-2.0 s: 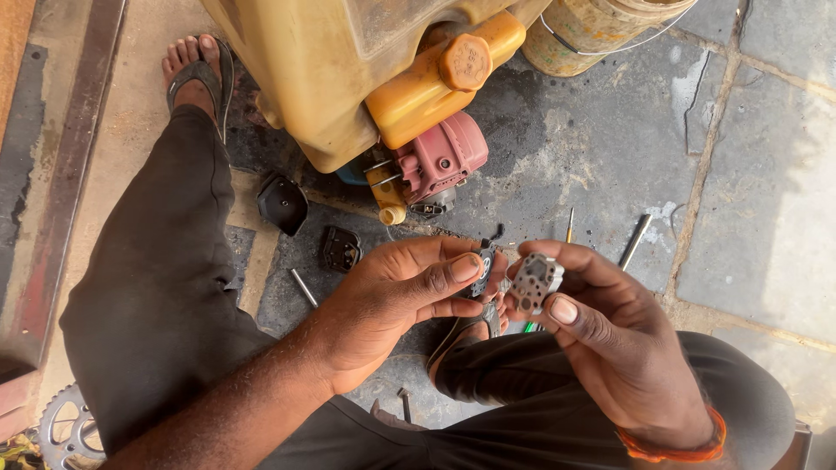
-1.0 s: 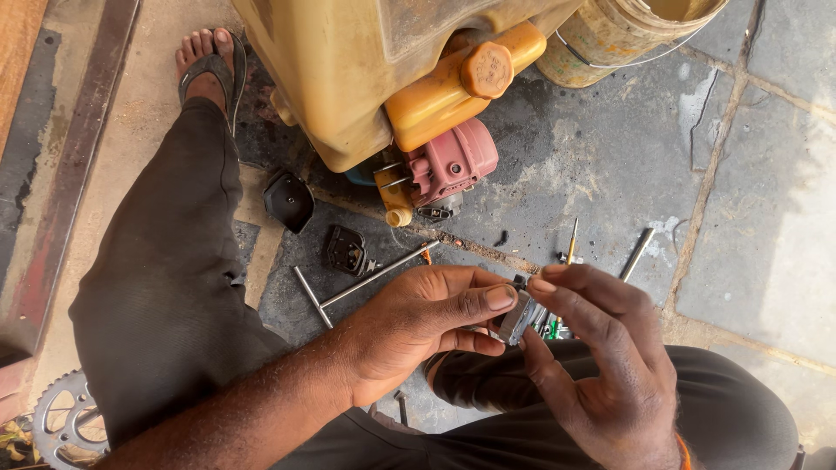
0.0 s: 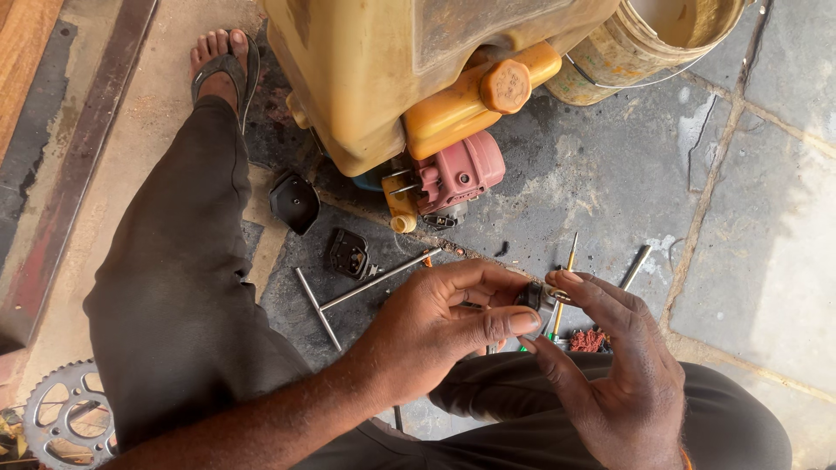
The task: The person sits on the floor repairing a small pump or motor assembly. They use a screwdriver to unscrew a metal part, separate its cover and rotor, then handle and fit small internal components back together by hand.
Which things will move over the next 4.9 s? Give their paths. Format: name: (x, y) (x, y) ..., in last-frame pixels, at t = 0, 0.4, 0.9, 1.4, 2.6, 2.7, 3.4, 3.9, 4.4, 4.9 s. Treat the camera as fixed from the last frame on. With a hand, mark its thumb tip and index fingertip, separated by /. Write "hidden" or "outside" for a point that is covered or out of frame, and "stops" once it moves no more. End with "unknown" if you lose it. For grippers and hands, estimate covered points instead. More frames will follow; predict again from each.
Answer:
silver metal carburetor block: (547, 308) (555, 303) (559, 326) (575, 334) (556, 303) (542, 297) (535, 291) (525, 319) (529, 310) (585, 323)
small black plastic carburetor cover: (532, 302) (537, 302) (527, 303) (521, 314) (479, 226) (483, 224) (493, 231) (498, 262) (483, 237) (481, 243)
left hand: (525, 321)/(536, 303) (534, 328)/(538, 297) (521, 315)/(550, 306) (507, 307)/(535, 314) (479, 248)/(484, 238) (480, 244)/(492, 243) (485, 243)/(505, 243) (471, 251)/(512, 272) (482, 254)/(489, 246) (484, 261)/(486, 251)
right hand: (532, 344)/(572, 280) (540, 346)/(580, 286) (540, 360)/(593, 290) (557, 371)/(616, 294) (559, 341)/(556, 266) (534, 338)/(544, 266) (542, 307)/(522, 261) (544, 290)/(510, 270) (565, 279)/(513, 272) (618, 273)/(542, 273)

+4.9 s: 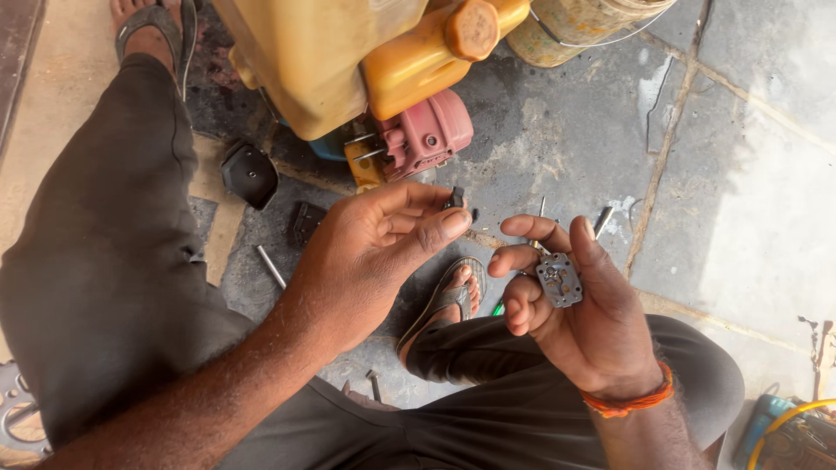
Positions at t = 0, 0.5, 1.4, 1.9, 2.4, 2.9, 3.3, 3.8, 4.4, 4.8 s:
silver metal carburetor block: (559, 279) (558, 287) hidden hidden hidden hidden hidden (485, 273) (520, 279) (548, 275)
small black plastic carburetor cover: (453, 202) (466, 227) (512, 295) (515, 308) (511, 304) (509, 301) (493, 285) (481, 257) (496, 261) (494, 262)
left hand: (457, 220)/(458, 213) (481, 252)/(458, 207) (499, 326)/(504, 266) (498, 332)/(511, 283) (499, 331)/(505, 278) (503, 329)/(501, 275) (506, 318)/(496, 262) (481, 254)/(496, 266) (480, 253)/(502, 268) (478, 254)/(505, 263)
right hand: (590, 227)/(515, 233) (598, 217)/(509, 242) (582, 230)/(470, 252) (574, 242)/(462, 260) (575, 251)/(466, 259) (611, 259)/(470, 237) (593, 286)/(486, 230) (471, 310)/(524, 244) (511, 321)/(547, 248) (577, 304)/(548, 237)

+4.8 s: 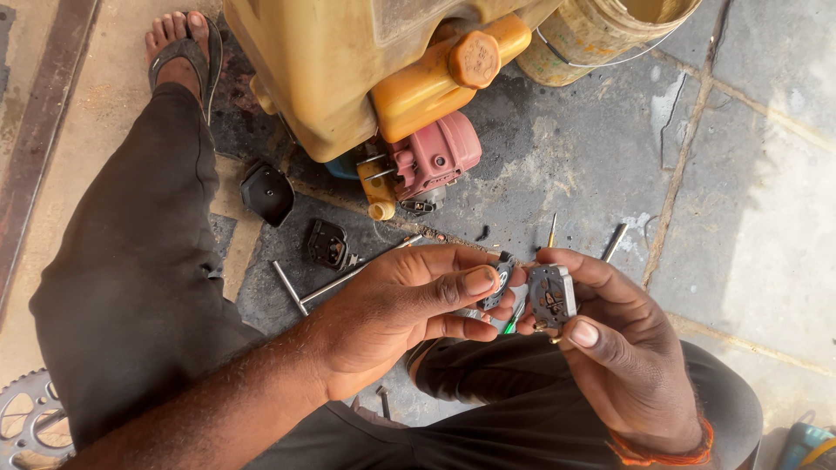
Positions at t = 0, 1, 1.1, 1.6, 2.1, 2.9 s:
silver metal carburetor block: (551, 295) (568, 308) (566, 307) (529, 299) (540, 290) (524, 290)
small black plastic carburetor cover: (495, 282) (499, 282) (498, 283) (509, 290) (523, 283) (511, 281)
left hand: (479, 274)/(507, 283) (485, 277)/(514, 287) (484, 278)/(513, 289) (491, 288)/(518, 288) (503, 281)/(523, 287) (497, 281)/(519, 285)
right hand: (579, 324)/(551, 256) (599, 333)/(565, 267) (595, 332)/(562, 267) (522, 336)/(545, 267) (537, 325)/(552, 261) (518, 328)/(540, 262)

